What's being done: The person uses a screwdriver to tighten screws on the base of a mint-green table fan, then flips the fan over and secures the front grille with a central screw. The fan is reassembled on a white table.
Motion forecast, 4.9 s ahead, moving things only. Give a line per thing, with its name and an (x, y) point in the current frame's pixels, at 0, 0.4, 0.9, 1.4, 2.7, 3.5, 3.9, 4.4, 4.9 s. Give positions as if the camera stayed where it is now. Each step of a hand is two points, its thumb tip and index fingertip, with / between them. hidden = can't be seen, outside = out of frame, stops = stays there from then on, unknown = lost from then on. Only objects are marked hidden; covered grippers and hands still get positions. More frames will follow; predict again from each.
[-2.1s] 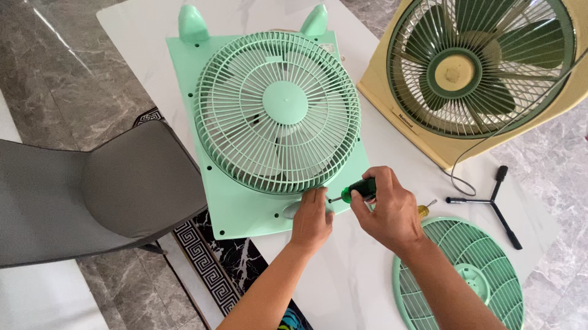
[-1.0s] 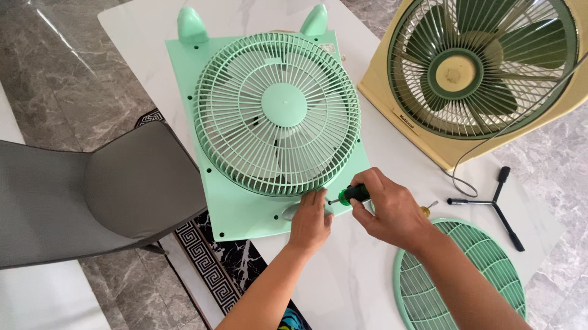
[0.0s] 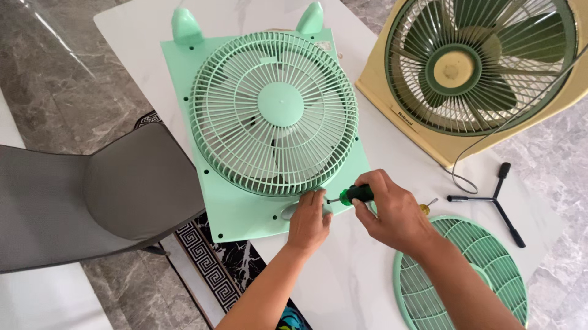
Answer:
left hand: (331, 216)/(324, 190) (330, 217)/(325, 192) (347, 204)/(340, 185) (350, 209)/(349, 183) (351, 214)/(351, 195) (353, 213)/(346, 195) (352, 218)/(342, 194) (331, 215)/(332, 191) (322, 213)/(327, 194)
right hand: (355, 203)/(363, 184) (350, 205)/(356, 186) (343, 199)/(367, 186) (344, 197)/(360, 183) (361, 209)/(353, 195) (346, 195)/(370, 192) (348, 199)/(369, 196) (351, 197)/(368, 192) (356, 210)/(352, 191)

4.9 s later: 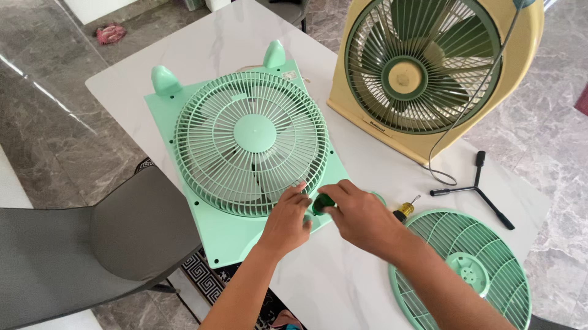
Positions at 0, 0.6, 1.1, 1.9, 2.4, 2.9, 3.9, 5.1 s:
green and black screwdriver: (322, 203) (324, 201) (327, 202) (327, 202) (328, 201) (325, 200) (423, 198) (463, 211)
left hand: (307, 221)/(309, 202) (309, 223)/(311, 203) (308, 223)/(312, 205) (307, 225)/(311, 206) (308, 226)/(313, 205) (308, 227)/(311, 209) (326, 210)/(321, 200) (375, 207)/(375, 202)
right hand: (330, 211)/(324, 195) (328, 208)/(329, 191) (330, 206)/(322, 188) (316, 204)/(339, 196) (317, 204)/(340, 195) (315, 204)/(335, 193) (440, 190)/(453, 190) (479, 206)/(491, 210)

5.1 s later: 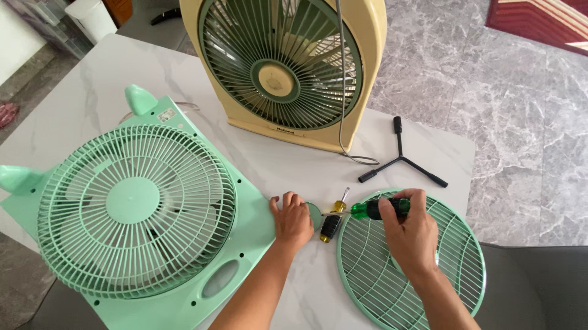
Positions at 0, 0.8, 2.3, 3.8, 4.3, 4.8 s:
green and black screwdriver: (371, 210) (294, 251) (216, 303) outside outside outside
small metal screw: hidden (233, 273) (158, 326) outside outside outside
left hand: (305, 218)/(304, 212) (227, 281)/(229, 275) (165, 329)/(152, 299) (183, 326)/(159, 300) stops
right hand: (383, 201)/(397, 200) (316, 232)/(326, 226) (219, 300)/(243, 279) outside/(163, 321) outside outside

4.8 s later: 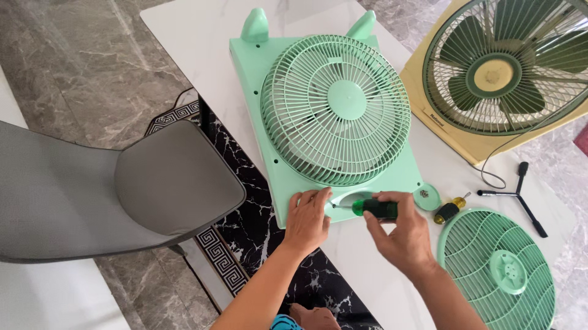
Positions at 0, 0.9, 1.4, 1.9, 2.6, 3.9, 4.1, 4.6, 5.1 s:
green and black screwdriver: (368, 208) (362, 205) (360, 203) (363, 201) (369, 194) (355, 199) (357, 203) (357, 201) (357, 197)
left hand: (327, 219)/(328, 189) (326, 220)/(330, 191) (342, 220)/(347, 197) (368, 225)/(370, 191) (361, 214)/(359, 194) (359, 214)/(357, 192) (352, 215)/(360, 191) (357, 215)/(363, 190) (359, 212)/(362, 187)
right hand: (366, 213)/(386, 196) (360, 217)/(369, 197) (353, 211)/(371, 198) (357, 200)/(381, 200) (356, 197)/(378, 185) (348, 195)/(368, 194) (362, 210)/(361, 194) (357, 207)/(358, 191) (356, 198)/(366, 192)

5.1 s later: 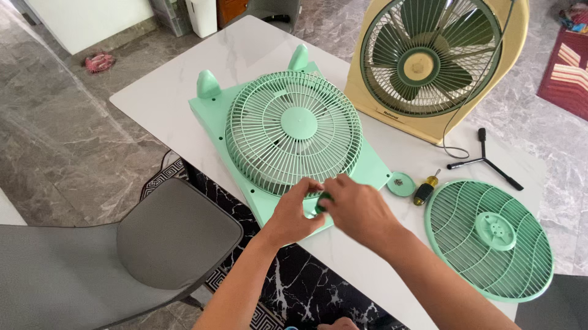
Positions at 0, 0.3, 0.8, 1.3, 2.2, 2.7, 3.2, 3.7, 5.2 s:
green and black screwdriver: (323, 202) (333, 199) (333, 200) (325, 204) (326, 204) (323, 204) (320, 205) (328, 203) (477, 167)
left hand: (329, 214)/(325, 191) (330, 214)/(331, 196) (331, 218)/(333, 197) (329, 217)/(322, 194) (308, 230)/(316, 207) (308, 231)/(314, 208) (308, 231)/(313, 206) (308, 232)/(314, 206) (391, 180)/(393, 180)
right hand: (322, 203)/(330, 195) (327, 203)/(340, 183) (325, 211)/(334, 191) (325, 213)/(323, 195) (326, 205)/(326, 186) (322, 208)/(322, 193) (321, 208)/(325, 193) (316, 208)/(329, 193) (484, 162)/(493, 161)

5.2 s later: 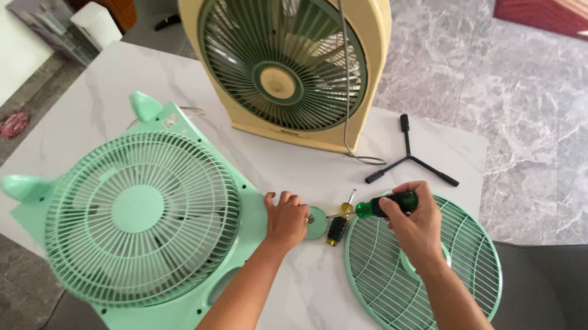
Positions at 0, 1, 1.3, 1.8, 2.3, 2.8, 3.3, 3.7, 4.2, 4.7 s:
green and black screwdriver: (377, 207) (379, 206) (374, 203) (299, 215) (107, 307) (91, 324) outside outside outside outside
small metal screw: hidden hidden hidden (189, 219) (72, 320) (95, 314) (93, 299) (90, 303) (110, 309) hidden
left hand: (303, 220)/(304, 219) (301, 221)/(301, 223) (299, 213)/(299, 213) (181, 221)/(189, 217) (68, 327)/(73, 319) (99, 316)/(87, 307) (90, 303)/(82, 294) (88, 307)/(80, 296) (110, 317)/(98, 298) (108, 317)/(92, 303)
right hand: (383, 200)/(396, 194) (382, 199)/(393, 194) (380, 197)/(392, 190) (313, 207)/(325, 195) (113, 302)/(127, 280) (96, 325)/(108, 303) outside/(58, 320) outside/(44, 318) outside/(47, 316) outside/(59, 324)

